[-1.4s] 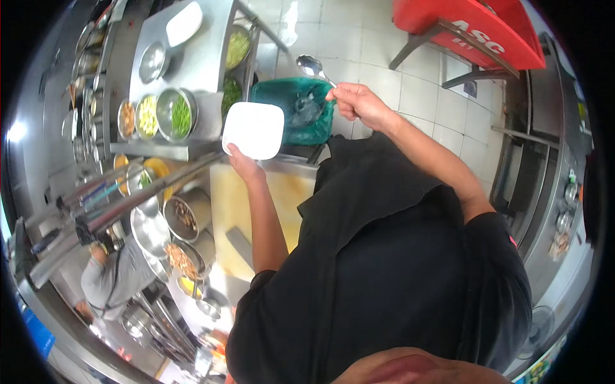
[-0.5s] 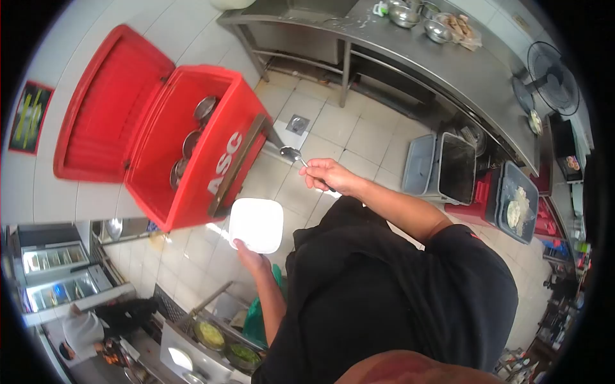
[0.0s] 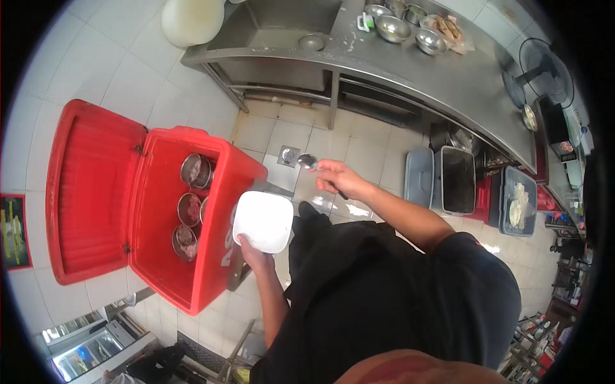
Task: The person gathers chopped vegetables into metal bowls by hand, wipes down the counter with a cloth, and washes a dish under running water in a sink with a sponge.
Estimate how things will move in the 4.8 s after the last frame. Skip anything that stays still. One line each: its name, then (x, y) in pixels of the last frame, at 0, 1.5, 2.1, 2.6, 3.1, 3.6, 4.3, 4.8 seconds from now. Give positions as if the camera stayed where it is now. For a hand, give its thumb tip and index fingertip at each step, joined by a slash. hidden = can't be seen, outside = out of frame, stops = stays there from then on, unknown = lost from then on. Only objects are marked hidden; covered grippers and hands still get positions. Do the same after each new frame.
white square dish: (263, 222) (254, 30) (238, 31) (236, 33) (240, 32) (246, 21) (241, 25) (237, 28)
metal spoon: (319, 171) (367, 15) (306, 31) outside outside (282, 3) (289, 15) (294, 20)
steel bowl with yellow residue: (393, 29) (340, 9) (293, 40) (259, 27) stops
left hand: (239, 235)/(247, 221) (236, 26)/(244, 30) (222, 28)/(228, 33) (219, 31)/(226, 36) (225, 28)/(232, 33) (236, 16)/(240, 21) (228, 20)/(235, 24) (224, 24)/(231, 28)
right hand: (321, 175)/(313, 174) (358, 18)/(361, 19) (303, 34)/(309, 35) outside outside (292, 12)/(291, 15) (287, 4)/(287, 3) (287, 5)/(290, 7)

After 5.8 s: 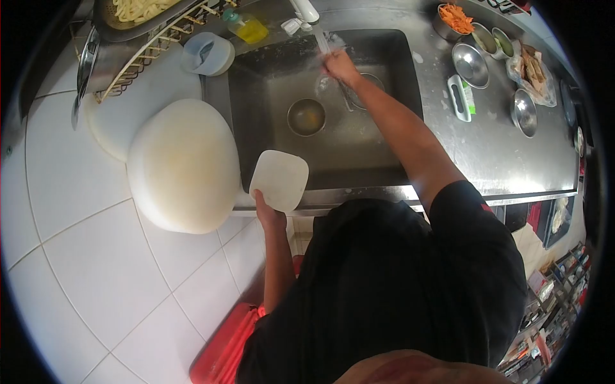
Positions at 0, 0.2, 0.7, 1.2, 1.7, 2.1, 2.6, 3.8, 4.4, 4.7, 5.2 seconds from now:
white square dish: (280, 180) (279, 181) (276, 184) (274, 191) (276, 191) (297, 164) (314, 165) (295, 185) (286, 184) (281, 191) (279, 186)
metal spoon: (343, 89) (330, 84) (307, 85) hidden hidden hidden hidden hidden hidden hidden hidden
empty steel bowl: (470, 65) (470, 65) (470, 65) (470, 65) (470, 65) (470, 65) (528, 119) (289, 94) stops
empty steel bowl: (524, 112) (524, 112) (524, 112) (524, 112) (524, 112) (524, 112) (527, 116) (289, 95) stops
white and green scrub brush: (461, 98) (461, 98) (461, 98) (461, 98) (461, 98) (461, 98) (461, 98) (458, 93) (317, 88) (198, 55) (208, 54)
left hand: (256, 191)/(265, 180) (256, 192)/(264, 181) (254, 197)/(263, 186) (253, 207)/(260, 196) (259, 203)/(266, 193) (270, 175)/(283, 165) (290, 170)/(299, 162) (274, 196)/(281, 185) (262, 198)/(270, 188) (257, 206)/(266, 194) (255, 201)/(265, 193)
right hand: (327, 63)/(319, 55) (325, 60)/(316, 49) (294, 63)/(291, 58) unknown

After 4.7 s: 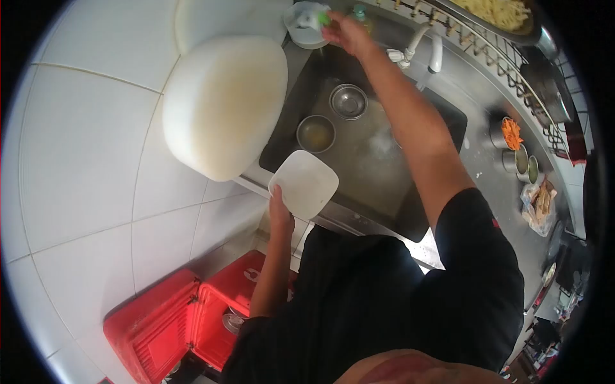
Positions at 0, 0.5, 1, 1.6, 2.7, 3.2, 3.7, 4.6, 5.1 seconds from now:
white square dish: (305, 184) (301, 178) (303, 169) (306, 139) (382, 108) (379, 115) (390, 121) (386, 122) (381, 129)
blue sponge: hidden hidden (306, 30) (341, 15) (397, 107) (395, 122) (391, 135) (384, 141) (372, 147)
left hand: (275, 185)/(286, 178) (271, 179)/(282, 177) (275, 168)/(283, 169) (281, 135)/(290, 136) (369, 93)/(370, 104) (371, 104)/(365, 114) (380, 108)/(374, 107) (375, 123)/(373, 112) (366, 126)/(367, 115)
right hand: (329, 19)/(327, 21) (306, 21)/(304, 19) (305, 30)/(304, 26) (356, 12)/(360, 11) (388, 113)/(390, 113) (399, 123)/(408, 126) (393, 132)/(393, 132) (389, 139)/(389, 136) (383, 139)/(380, 138)

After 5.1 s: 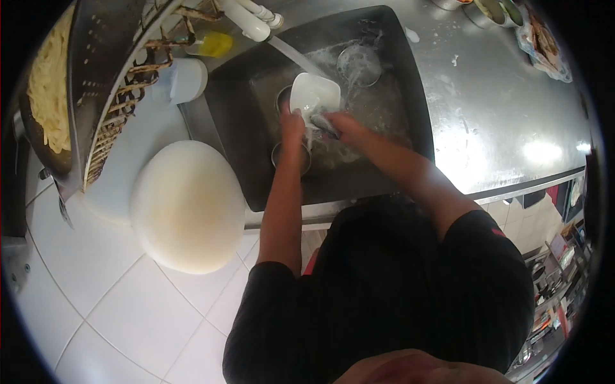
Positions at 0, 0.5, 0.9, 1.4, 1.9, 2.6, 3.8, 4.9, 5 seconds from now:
white square dish: (315, 99) (321, 114) (320, 113) (328, 113) (316, 99) (313, 91) (302, 118) (295, 119) (301, 107)
blue sponge: (322, 123) (329, 101) (322, 96) (351, 92) (336, 85) (327, 73) (333, 132) (171, 80) (171, 80)
left hand: (299, 112)/(292, 99) (307, 122)/(304, 116) (306, 117)/(304, 109) (314, 115)/(317, 113) (299, 108)/(307, 100) (297, 104)/(302, 98) (284, 127)/(281, 124) (274, 131)/(278, 126) (278, 120)/(283, 113)
right hand: (325, 108)/(324, 106) (326, 102)/(324, 92) (321, 98)/(313, 88) (345, 78)/(327, 84) (333, 73)/(324, 74) (324, 56)/(318, 62) (333, 133)/(335, 116) (298, 59)/(288, 66) (294, 57)/(286, 64)

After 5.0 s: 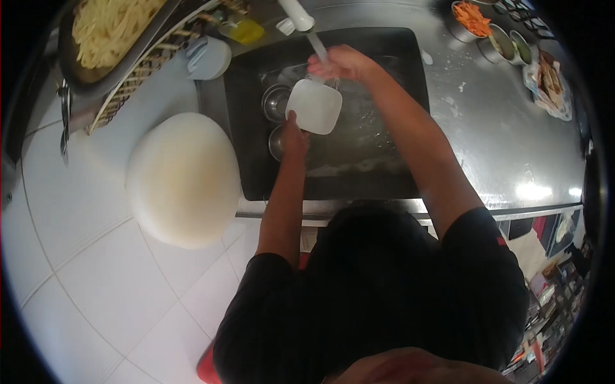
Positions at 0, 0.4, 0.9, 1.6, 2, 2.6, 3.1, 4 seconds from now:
white square dish: (314, 106) (325, 87) (321, 99) (347, 89) (338, 90) (319, 87) (352, 81) (323, 76)
left hand: (291, 113)/(296, 109) (302, 89)/(311, 86) (312, 94)/(315, 92) (336, 74)/(334, 74) (323, 73)/(329, 78) (317, 81)/(327, 78) (326, 66)/(336, 64) (312, 82)/(317, 78)
right hand: (321, 56)/(311, 61) (330, 55)/(325, 47) (316, 78)/(310, 76) (521, 133)/(532, 137) (452, 77)/(465, 66) (310, 53)/(306, 48) (348, 61)/(351, 62) (338, 60)/(337, 40)

